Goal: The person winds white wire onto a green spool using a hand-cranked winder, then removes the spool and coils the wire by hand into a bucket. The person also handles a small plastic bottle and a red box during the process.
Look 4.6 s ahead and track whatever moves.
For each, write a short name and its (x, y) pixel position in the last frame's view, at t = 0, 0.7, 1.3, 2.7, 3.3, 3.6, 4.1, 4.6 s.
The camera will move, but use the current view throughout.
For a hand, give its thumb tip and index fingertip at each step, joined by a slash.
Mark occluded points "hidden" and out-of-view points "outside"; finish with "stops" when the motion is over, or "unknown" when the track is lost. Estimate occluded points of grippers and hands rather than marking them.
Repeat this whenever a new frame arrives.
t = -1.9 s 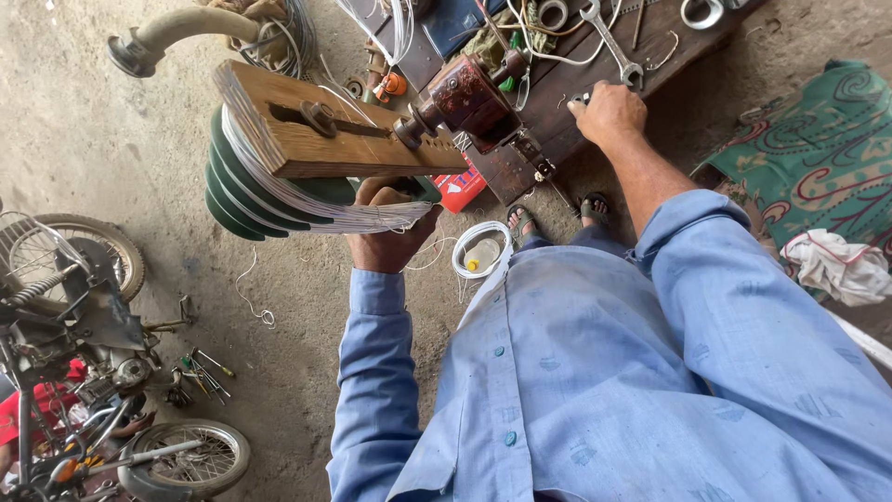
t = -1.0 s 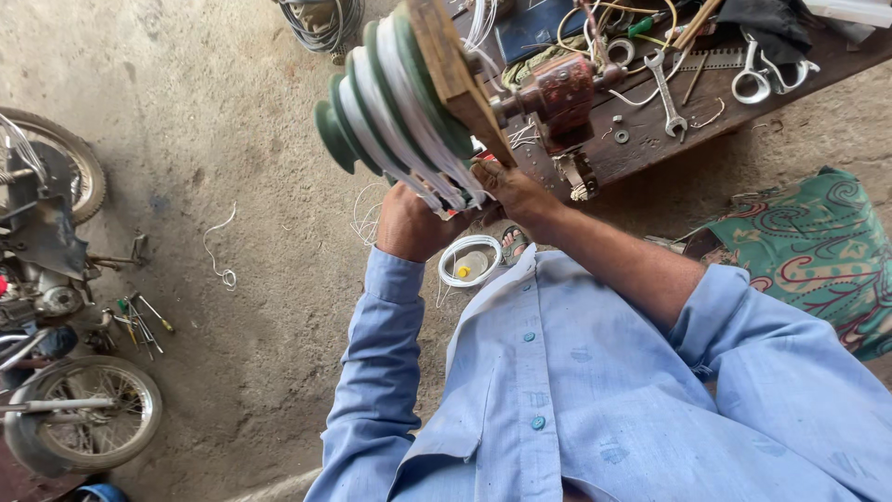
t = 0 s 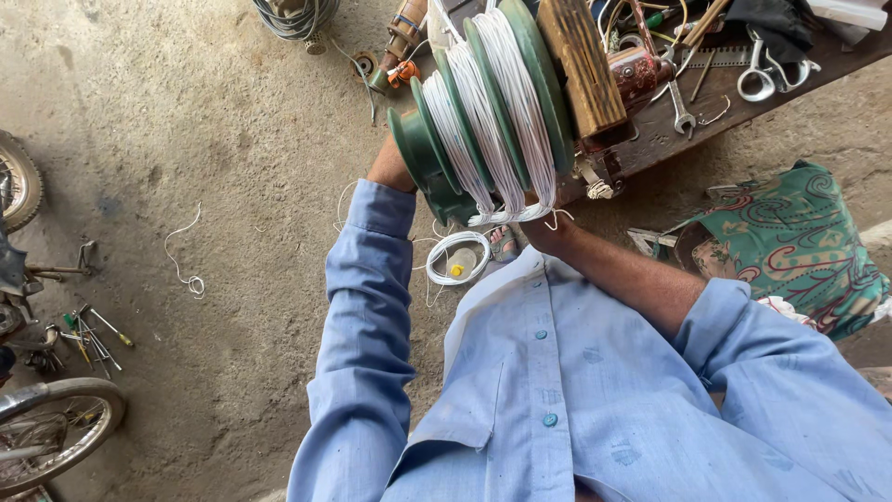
white wire coil: (491, 125) (476, 127) (443, 137) (545, 118) (425, 129) (352, 157) (354, 176) (386, 175)
wooden winder arm with green stepped spool: (505, 109) (491, 105) (464, 109) (567, 62) (446, 93) (377, 97) (363, 100) (378, 107)
dark green stepped half spool: (453, 206) (442, 196) hidden (489, 143) (474, 173) (466, 187) (465, 194) (481, 194)
left hand: (445, 138)/(451, 124) (423, 138)/(435, 130) (394, 143)/(402, 131) (490, 171)/(494, 146) (472, 239)/(460, 199) (465, 247)/(458, 218) (463, 273)/(459, 220) (440, 242)/(479, 197)
right hand: (502, 214)/(493, 198) (502, 218)/(486, 197) (495, 225)/(489, 191) (524, 196)/(504, 171) (491, 192)/(486, 178) (483, 200)/(484, 184) (470, 198)/(494, 195) (477, 202)/(497, 196)

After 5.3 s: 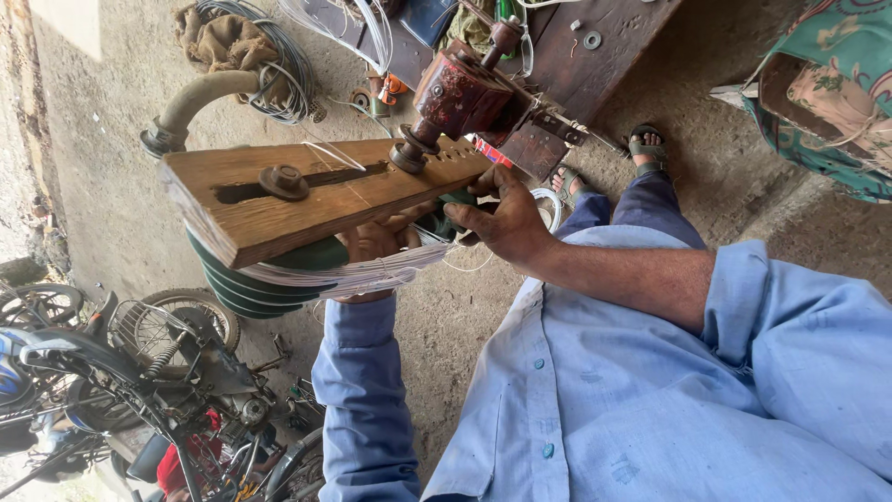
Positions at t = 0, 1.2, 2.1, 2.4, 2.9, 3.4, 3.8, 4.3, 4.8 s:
white wire coil: (355, 272) (339, 260) (382, 214) (409, 199) (383, 247) (380, 260) (368, 272) (366, 271) (358, 235)
wooden winder arm with green stepped spool: (293, 212) (343, 218) (386, 165) (403, 152) (380, 192) (376, 209) (362, 223) (346, 216) (322, 167)
dark green stepped half spool: (449, 216) (450, 195) hidden hidden hidden (464, 182) (460, 185) (452, 197) (459, 196)
left hand: (362, 234)/(415, 206) (389, 228)/(421, 205) (437, 213)/(449, 176) (478, 200)/(478, 164) (446, 213)/(459, 175) (482, 236)/(450, 186) (488, 232)/(436, 180) (492, 227)/(421, 171) (425, 184)/(437, 167)
right hand: (451, 209)/(473, 193) (534, 188)/(534, 190) (454, 168)/(460, 107) (458, 140)/(462, 100) (460, 170)/(451, 106) (472, 194)/(493, 157) (541, 225)/(542, 212) (595, 46)/(594, 25) (591, 42)/(601, 28)

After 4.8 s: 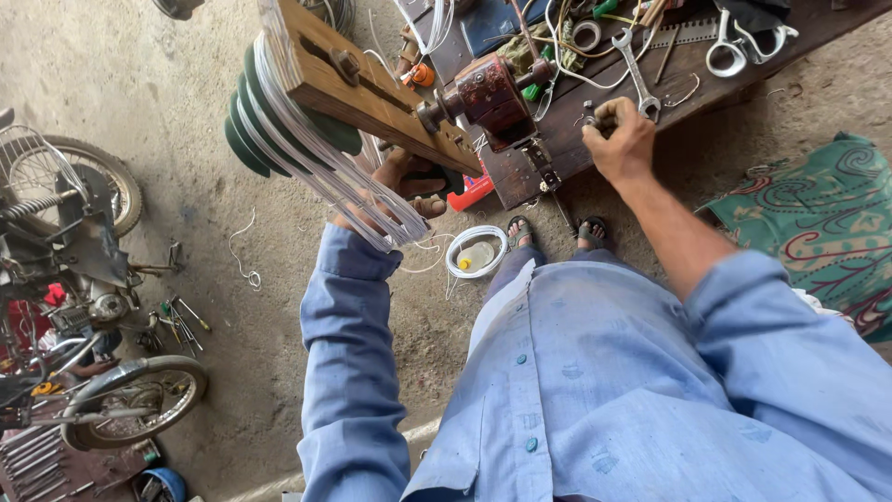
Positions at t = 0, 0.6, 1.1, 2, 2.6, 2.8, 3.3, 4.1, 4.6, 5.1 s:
white wire coil: (332, 165) (338, 152) (352, 145) (347, 146) (320, 170) (315, 170) (337, 159) (346, 142) (345, 138) (338, 143)
wooden winder arm with green stepped spool: (332, 91) (340, 81) (356, 77) (351, 88) (321, 102) (319, 103) (335, 98) (352, 77) (351, 74) (345, 82)
metal washer: (592, 121) (465, 139) hidden hidden hidden hidden hidden hidden hidden hidden
small metal nut: (584, 105) (584, 105) (584, 105) (584, 105) (600, 113) (585, 108) (538, 185) (466, 134) stops
left hand: (411, 152)/(426, 148) (442, 211)/(427, 133) (442, 213)/(444, 139) (438, 209)/(432, 135) (430, 218)/(421, 148) (431, 219)/(421, 152) (442, 216)/(424, 140) (434, 207)/(425, 129) stops
right hand: (584, 121)/(596, 115) (468, 150)/(468, 136) (469, 145)/(462, 124) (436, 199)/(459, 127) (585, 114)/(598, 93) (578, 105)/(586, 91) (547, 184)/(550, 178) (470, 143)/(469, 129) stops

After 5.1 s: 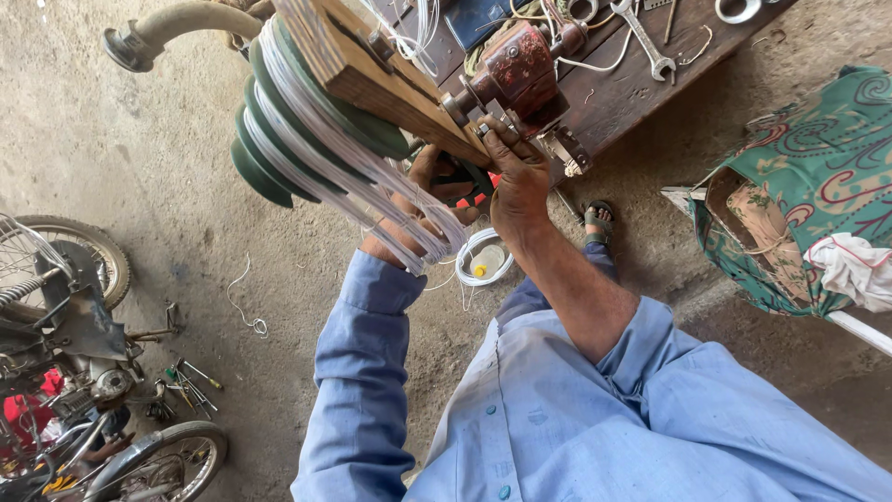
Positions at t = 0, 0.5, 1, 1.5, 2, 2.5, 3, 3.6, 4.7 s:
white wire coil: (351, 160) (336, 187) (341, 178) (345, 182) (348, 177) (349, 177) (354, 161) (380, 145) (429, 112)
wooden winder arm with green stepped spool: (348, 91) (342, 94) (346, 94) (349, 92) (349, 93) (350, 96) (351, 89) (363, 88) (391, 78)
small metal nut: (484, 130) (476, 122) (476, 121) (478, 118) (474, 114) hidden hidden hidden hidden
left hand: (473, 216)/(450, 132) (469, 228)/(439, 137) (469, 225)/(438, 135) (472, 225)/(440, 134) (475, 226)/(441, 135) (472, 226)/(439, 132) (454, 178)/(450, 135) (480, 205)/(463, 172) (501, 191)/(491, 130)
right hand: (490, 135)/(491, 124) (488, 127)/(497, 122) (487, 125)/(491, 113) (488, 122)/(497, 117) (484, 112)/(488, 107) (498, 119)/(501, 113) (494, 126)/(498, 115) (501, 113)/(502, 111) (501, 116)/(492, 124)

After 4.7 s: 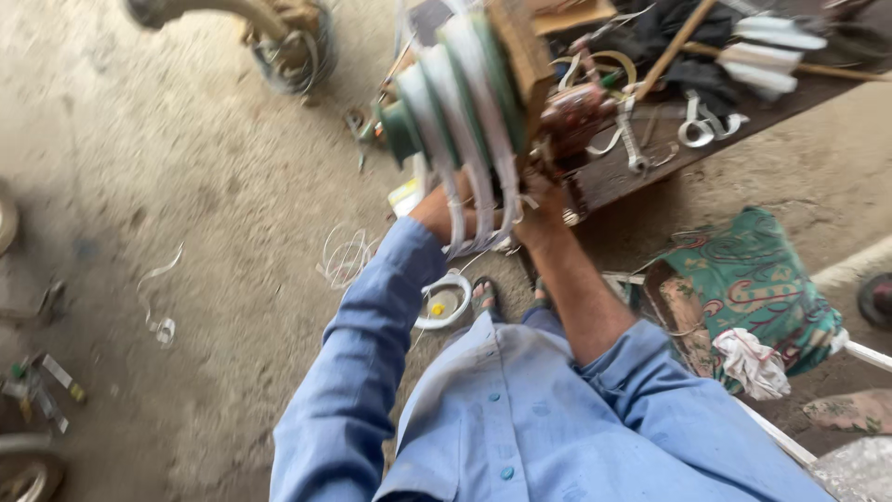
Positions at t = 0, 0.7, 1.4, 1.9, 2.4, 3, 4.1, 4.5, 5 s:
white wire coil: (463, 139) (469, 146) (488, 127) (416, 153) (386, 151) (388, 164) (390, 317) (451, 374) (547, 421)
wooden winder arm with green stepped spool: (481, 91) (461, 113) stops
left hand: (508, 220)/(508, 169) (419, 190)/(416, 179) (465, 118)/(468, 114) (428, 127)/(434, 121) (434, 149)/(435, 153) (392, 92)/(378, 62) (369, 252)/(348, 285) (439, 315)/(407, 347) (513, 345)/(492, 381)
right hand: (513, 163)/(501, 169) (527, 215)/(530, 206) (470, 219)/(467, 200) (435, 231)/(438, 216) (394, 216)/(401, 197) (414, 221)/(415, 207) (448, 372)/(407, 298) (477, 276)/(478, 254) (631, 344)/(621, 336)

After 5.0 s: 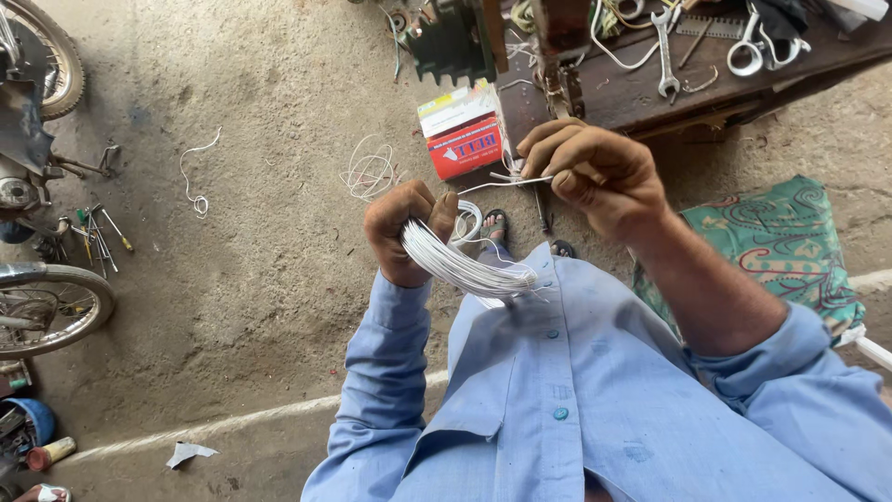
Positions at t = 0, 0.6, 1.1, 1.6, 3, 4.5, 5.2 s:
white wire coil: (467, 262) (543, 255) (621, 260) (662, 283) (688, 262) (706, 260) (724, 226)
left hand: (456, 195)/(430, 226) (524, 189)/(495, 222) (619, 259)/(612, 159) (642, 277)/(677, 187) (634, 182)/(629, 175) (673, 177)/(666, 176) (586, 220)/(574, 120)
right hand: (557, 191)/(549, 182) (653, 260)/(679, 190) (634, 243)/(643, 203) (666, 272)/(691, 228) (669, 263)/(677, 218) (683, 233)/(685, 193) (829, 195)/(816, 164)

